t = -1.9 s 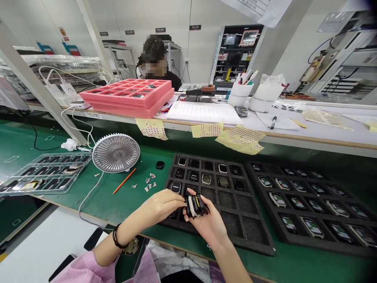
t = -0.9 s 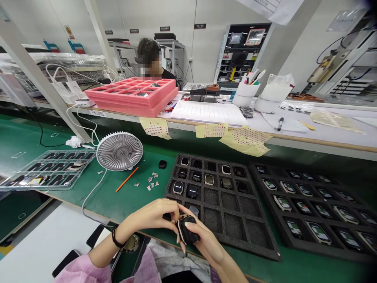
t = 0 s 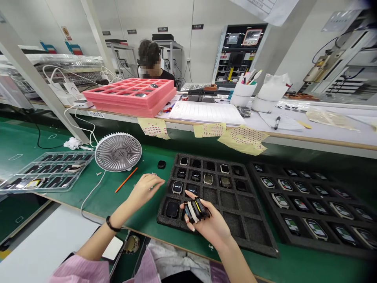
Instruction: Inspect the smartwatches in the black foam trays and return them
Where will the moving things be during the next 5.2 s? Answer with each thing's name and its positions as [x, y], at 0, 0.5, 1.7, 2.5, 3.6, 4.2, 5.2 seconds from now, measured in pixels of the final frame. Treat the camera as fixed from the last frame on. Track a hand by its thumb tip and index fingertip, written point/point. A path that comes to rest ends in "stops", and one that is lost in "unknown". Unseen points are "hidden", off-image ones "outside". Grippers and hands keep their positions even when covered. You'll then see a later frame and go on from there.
stack of smartwatches: [196, 210] [197, 212] [191, 216] [194, 212] [186, 219] [192, 204] [209, 199]
left hand: [162, 184]/[165, 185] [183, 216]/[191, 220] [153, 185]/[151, 186] [184, 213]/[192, 217] [156, 187]/[152, 187] [161, 184]/[162, 184] [198, 202]/[207, 196]
right hand: [198, 198]/[184, 190] [196, 200]/[180, 193] [194, 204]/[183, 192] [193, 199]/[185, 202] [186, 208]/[180, 193] [195, 197]/[197, 181] [209, 197]/[219, 180]

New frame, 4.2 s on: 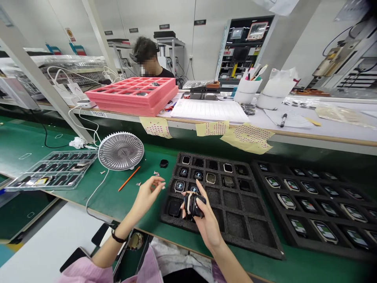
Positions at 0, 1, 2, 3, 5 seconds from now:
stack of smartwatches: [194, 204] [211, 200] [200, 202] [218, 203] [217, 204]
left hand: [163, 184]/[164, 184] [200, 202]/[209, 196] [202, 206]/[209, 191] [194, 191]/[190, 187] [218, 282]/outside
right hand: [197, 197]/[199, 181] [211, 197]/[221, 180] [202, 200]/[205, 178] [213, 202]/[210, 192] [212, 203]/[210, 194]

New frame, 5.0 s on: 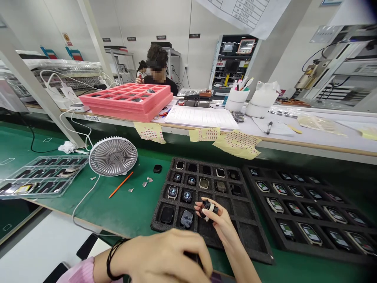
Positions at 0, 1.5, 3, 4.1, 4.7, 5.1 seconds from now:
stack of smartwatches: [209, 210] [229, 204] hidden hidden hidden hidden
pair of black smartwatches: hidden hidden hidden [186, 217] [168, 214] [169, 212]
left hand: outside [211, 200]/[218, 200] [222, 212]/[226, 193] [182, 224]/[192, 214] [162, 221]/[173, 210] [166, 219]/[176, 204]
right hand: [204, 209]/[202, 199] [223, 204]/[225, 194] [239, 199]/[239, 190] [226, 209]/[221, 197] [228, 213]/[221, 202] [190, 210]/[186, 198]

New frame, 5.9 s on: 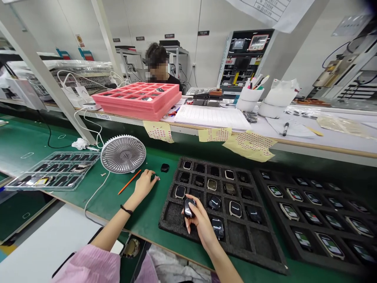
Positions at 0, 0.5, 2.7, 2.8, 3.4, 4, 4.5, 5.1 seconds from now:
pair of black smartwatches: [189, 208] [193, 206] [192, 207] [194, 205] [199, 205] [196, 213] [192, 219] [199, 208]
left hand: [157, 178]/[155, 177] [170, 185]/[171, 186] [186, 195]/[192, 191] [181, 190]/[185, 185] [167, 178]/[167, 179] [189, 215]/[195, 218] [192, 222]/[189, 209] [193, 213]/[203, 198]

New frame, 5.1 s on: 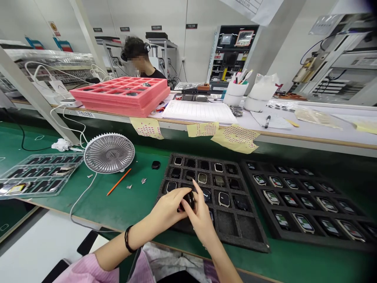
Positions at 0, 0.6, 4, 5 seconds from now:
pair of black smartwatches: [188, 202] [191, 211] [193, 207] hidden
left hand: [183, 207]/[193, 191] [187, 218]/[201, 200] [178, 235]/[189, 205] [165, 220]/[176, 207]
right hand: [185, 199]/[191, 180] [189, 219]/[187, 200] [192, 214]/[190, 200] [177, 208]/[174, 201]

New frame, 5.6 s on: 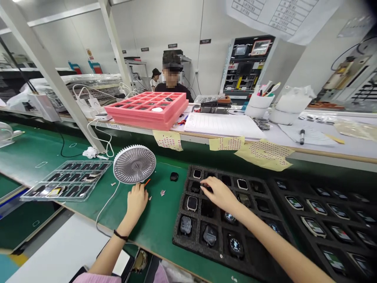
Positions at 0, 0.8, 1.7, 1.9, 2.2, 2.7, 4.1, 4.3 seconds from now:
orange stick tool: [145, 185] [169, 181] [185, 178] [186, 178] [180, 176] [165, 188] [193, 182] [194, 181]
silver-framed smartwatch: [197, 174] [193, 173] [194, 181] [194, 183] [191, 183] [196, 172] stops
left hand: [144, 189]/[144, 187] [166, 190]/[170, 191] [188, 189]/[192, 201] [188, 188]/[192, 200] [188, 184]/[186, 195] [170, 191]/[165, 203] [194, 190]/[196, 201] [192, 190]/[195, 201]
right hand: [203, 188]/[200, 186] [190, 169]/[190, 170] [189, 172]/[192, 180] [189, 172]/[193, 184] [186, 178]/[185, 181] [195, 168]/[195, 169] [196, 172]/[197, 179] [195, 172]/[197, 179]

